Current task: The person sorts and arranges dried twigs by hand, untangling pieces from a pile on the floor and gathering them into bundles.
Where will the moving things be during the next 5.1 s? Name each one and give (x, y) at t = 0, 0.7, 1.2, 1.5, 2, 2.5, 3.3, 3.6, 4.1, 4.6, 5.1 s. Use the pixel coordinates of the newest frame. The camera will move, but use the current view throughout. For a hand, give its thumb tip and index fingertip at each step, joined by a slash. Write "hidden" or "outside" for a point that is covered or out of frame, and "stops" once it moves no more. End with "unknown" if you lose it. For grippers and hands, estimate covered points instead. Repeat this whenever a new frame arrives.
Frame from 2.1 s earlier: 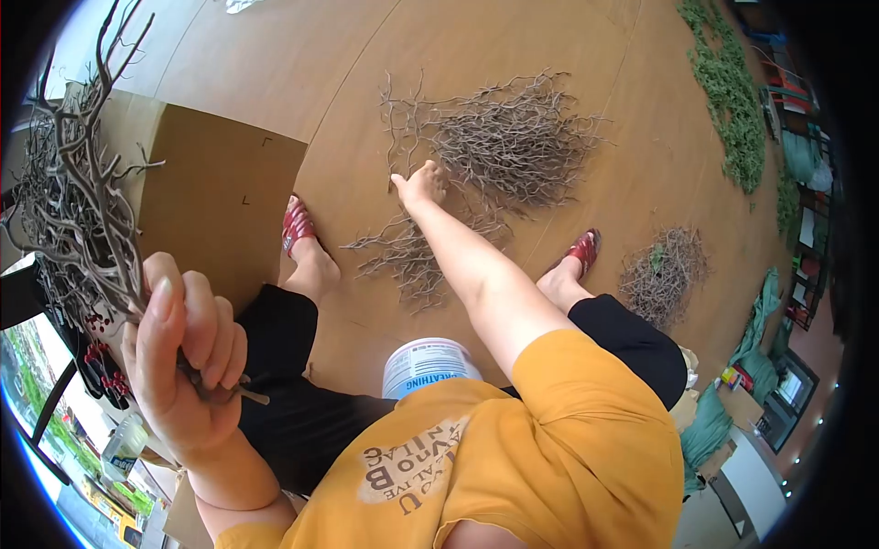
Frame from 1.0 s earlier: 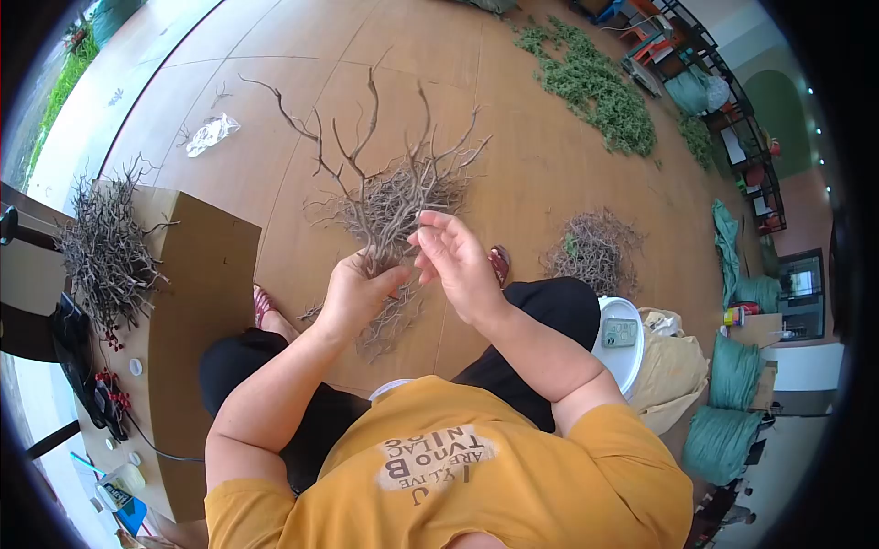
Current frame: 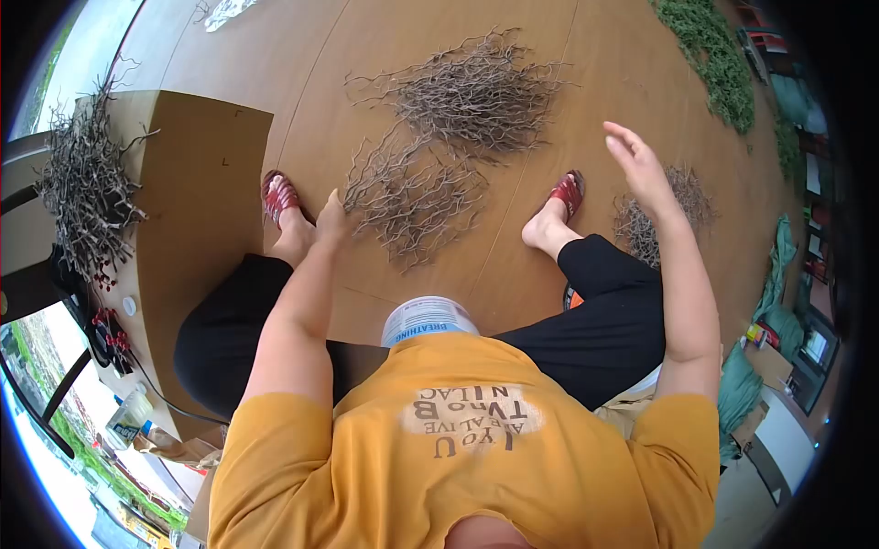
bundle of dried twigs: (378, 176) (381, 167) (360, 229) (454, 258) (340, 225) (548, 192) (552, 225) (543, 218) (299, 163) (244, 155) (210, 161)
branching dried twig sprig: hidden hidden hidden hidden hidden hidden hidden hidden (440, 236) (440, 236) (425, 212)
left hand: (361, 215)/(334, 188) (377, 216)/(373, 213) (381, 321)/(377, 305) (434, 346)/(445, 330) (349, 393)/(372, 354) (492, 317)/(500, 296) (497, 316)/(494, 317) (514, 314)/(522, 299) (322, 237)/(339, 219) (223, 213)/(277, 186) (234, 221)/(250, 194)
right hand: (610, 141)/(605, 130) (509, 191)/(499, 182) (485, 240)/(429, 261) (483, 170)/(461, 175) (472, 153)/(473, 158) (640, 235)/(605, 230) (619, 244)/(588, 238) (599, 203)/(595, 219) (794, 221)/(777, 214) (514, 235)/(525, 229) (419, 252)/(428, 251)

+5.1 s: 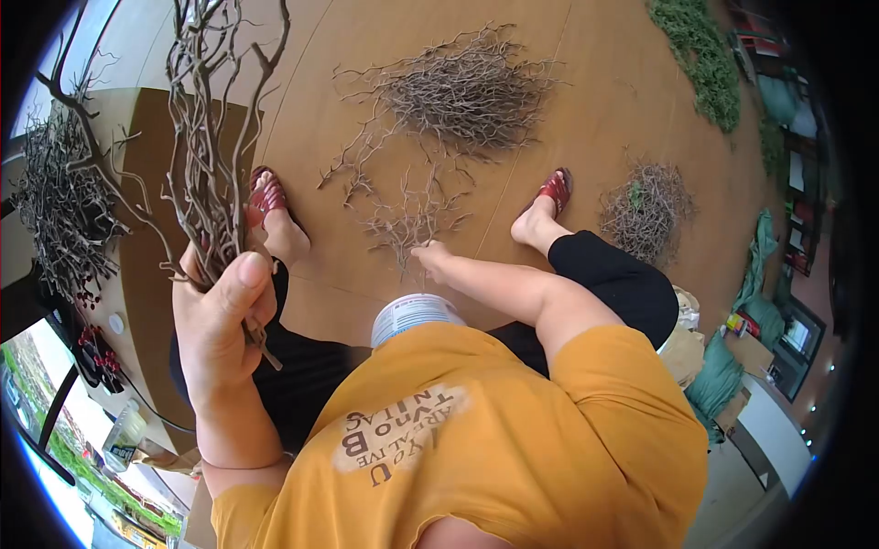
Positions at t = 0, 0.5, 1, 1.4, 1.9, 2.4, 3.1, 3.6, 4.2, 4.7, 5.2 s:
bundle of dried twigs: (210, 178) (392, 209) (426, 151) (486, 142) (512, 190) (532, 223) (287, 234) (382, 353) hidden (58, 192) (64, 212)
branching dried twig sprig: (419, 213) (592, 330) hidden hidden hidden hidden hidden hidden hidden hidden hidden
left hand: (248, 253)/(255, 213) (462, 316)/(453, 286) (488, 283)/(458, 252) (494, 265)/(477, 245) (542, 298)/(533, 260) (524, 331)/(521, 321) (325, 394)/(359, 339) (416, 444)/(416, 429) (77, 458)/(75, 430) (31, 236)/(65, 227) (357, 215)/(345, 205)
right hand: (409, 251)/(418, 249) (527, 278)/(511, 264) (584, 249)/(572, 228) (592, 210)/(570, 202) (599, 237)/(584, 236) (596, 226)/(591, 255) (740, 192)/(743, 190) (533, 370)/(517, 393) (682, 156)/(663, 160) (654, 167)/(650, 163) (632, 170)/(638, 162)

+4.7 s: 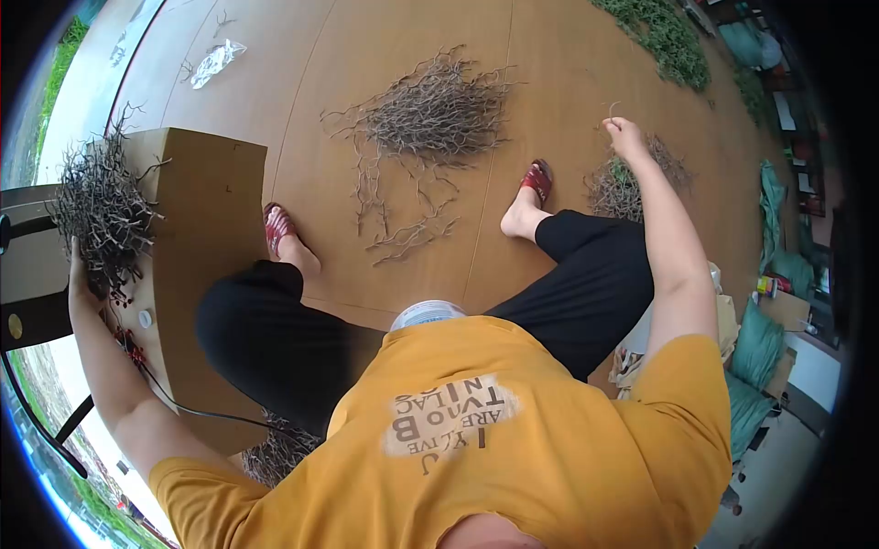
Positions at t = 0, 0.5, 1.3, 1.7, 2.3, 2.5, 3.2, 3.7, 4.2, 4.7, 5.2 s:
bundle of dried twigs: (99, 213) (114, 201) hidden hidden hidden hidden hidden hidden hidden hidden hidden
small bundle of dried twigs: hidden hidden (358, 184) (349, 174) (357, 173) (375, 165) (436, 132) (508, 304) (294, 104) (332, 127) (313, 62)
tangled clump of dried twigs: hidden hidden hidden hidden hidden hidden hidden hidden (455, 159) (427, 139) (462, 127)
left hand: (76, 234)/(106, 236) (342, 210)/(332, 206) (373, 218)/(353, 217) (370, 214)/(363, 216) (387, 247)/(380, 242) (402, 236)/(392, 238) (441, 249)/(417, 242) (467, 386)/(434, 387) (306, 161)/(291, 181) (357, 145)/(366, 164) (337, 86)/(344, 104)
right hand: (606, 122)/(603, 121) (589, 133)/(595, 126) (414, 172)/(423, 166) (433, 165)/(436, 162) (407, 152)/(395, 168) (444, 161)/(432, 170) (450, 167)/(441, 178) (578, 258)/(599, 293) (697, 160)/(708, 161) (427, 170)/(436, 153) (468, 133)/(465, 128)

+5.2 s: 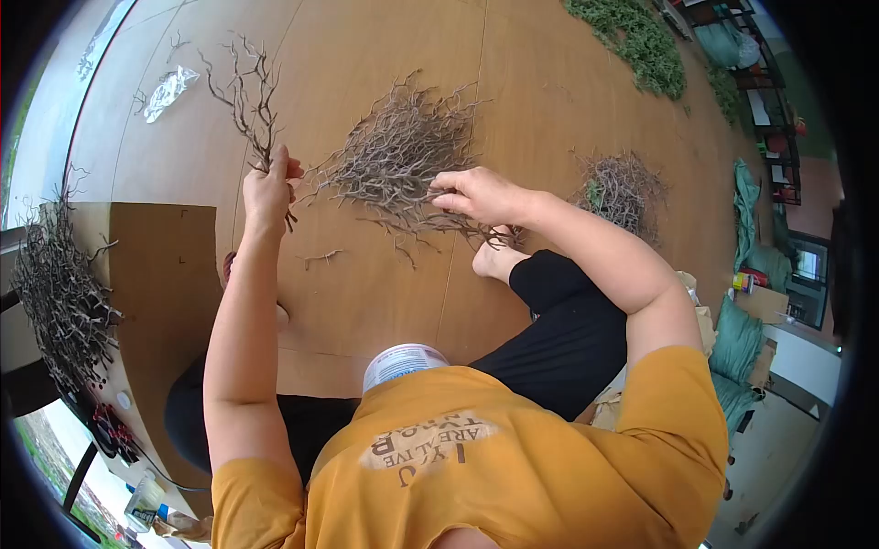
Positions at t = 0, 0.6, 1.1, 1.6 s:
small bundle of dried twigs: (257, 117) (343, 306) (376, 209) (388, 203)
tangled clump of dried twigs: (433, 220) (489, 410) hidden hidden
left hand: (286, 147)/(296, 165) (430, 380)/(431, 320) (402, 316)/(377, 248) (387, 328)/(389, 265)
right hand: (438, 201)/(434, 191) (431, 315)/(422, 291) (398, 341)/(411, 326) (413, 294)/(423, 283)

